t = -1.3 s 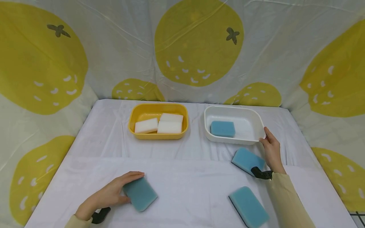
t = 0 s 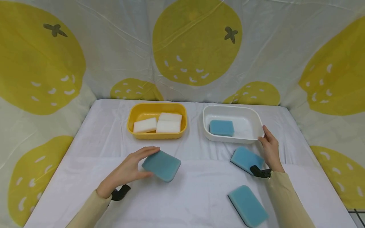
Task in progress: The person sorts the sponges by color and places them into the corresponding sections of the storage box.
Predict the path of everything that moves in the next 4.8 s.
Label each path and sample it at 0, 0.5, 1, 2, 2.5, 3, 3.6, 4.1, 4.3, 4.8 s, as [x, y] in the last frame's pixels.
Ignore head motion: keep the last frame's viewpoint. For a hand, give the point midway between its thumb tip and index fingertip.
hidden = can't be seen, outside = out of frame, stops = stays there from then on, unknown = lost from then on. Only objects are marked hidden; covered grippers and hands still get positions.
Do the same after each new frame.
teal sponge: [161, 166] [174, 154] [186, 145] [204, 134] [211, 132] [218, 126] [222, 120] [223, 121] stops
left hand: [160, 163] [172, 152] [184, 142] [204, 131] [211, 129] [219, 123] [222, 118] [223, 118] stops

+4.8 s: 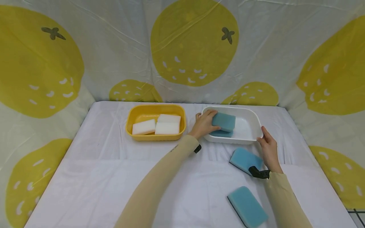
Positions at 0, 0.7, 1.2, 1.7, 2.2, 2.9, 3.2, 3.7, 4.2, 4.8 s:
left hand: [223, 119] [220, 120] [213, 118] [209, 122] unknown
right hand: [267, 131] [267, 130] [267, 130] [270, 130] [274, 135] [274, 144] [271, 150] [263, 155] [259, 160] [257, 161]

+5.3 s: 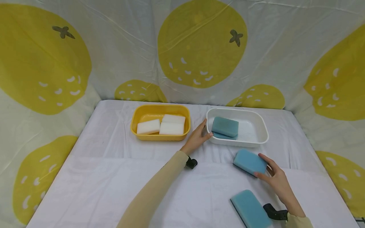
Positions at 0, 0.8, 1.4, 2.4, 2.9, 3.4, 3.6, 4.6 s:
light blue sponge: [250, 163] [254, 154] [257, 138] [256, 120] [256, 117] [253, 119] [253, 119] [248, 121]
right hand: [262, 162] [267, 154] [271, 138] [271, 120] [270, 118] [266, 119] [266, 120] [258, 123]

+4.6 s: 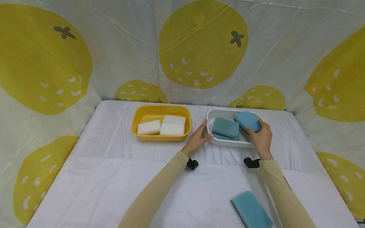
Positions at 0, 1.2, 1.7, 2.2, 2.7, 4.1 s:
right hand: [259, 124] [257, 125] [260, 125] [261, 126] [261, 125] [271, 136]

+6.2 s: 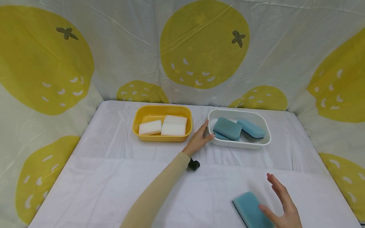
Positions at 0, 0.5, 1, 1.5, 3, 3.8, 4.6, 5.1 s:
blue sponge with dark scouring pad: [253, 212] [253, 212] [253, 212] [253, 212] [258, 188] [258, 162] [255, 140] [251, 131]
right hand: [269, 189] [265, 194] [261, 200] [256, 205] [261, 182] [263, 158] [261, 134] [257, 125]

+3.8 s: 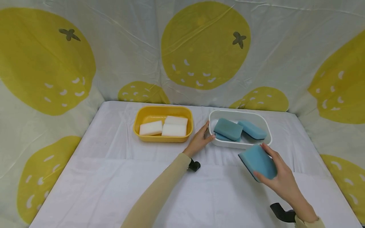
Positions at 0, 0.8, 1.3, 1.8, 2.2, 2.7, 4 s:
blue sponge with dark scouring pad: [258, 163] [256, 141] [252, 132] [245, 125] stops
right hand: [264, 159] [262, 135] [257, 126] [251, 119] unknown

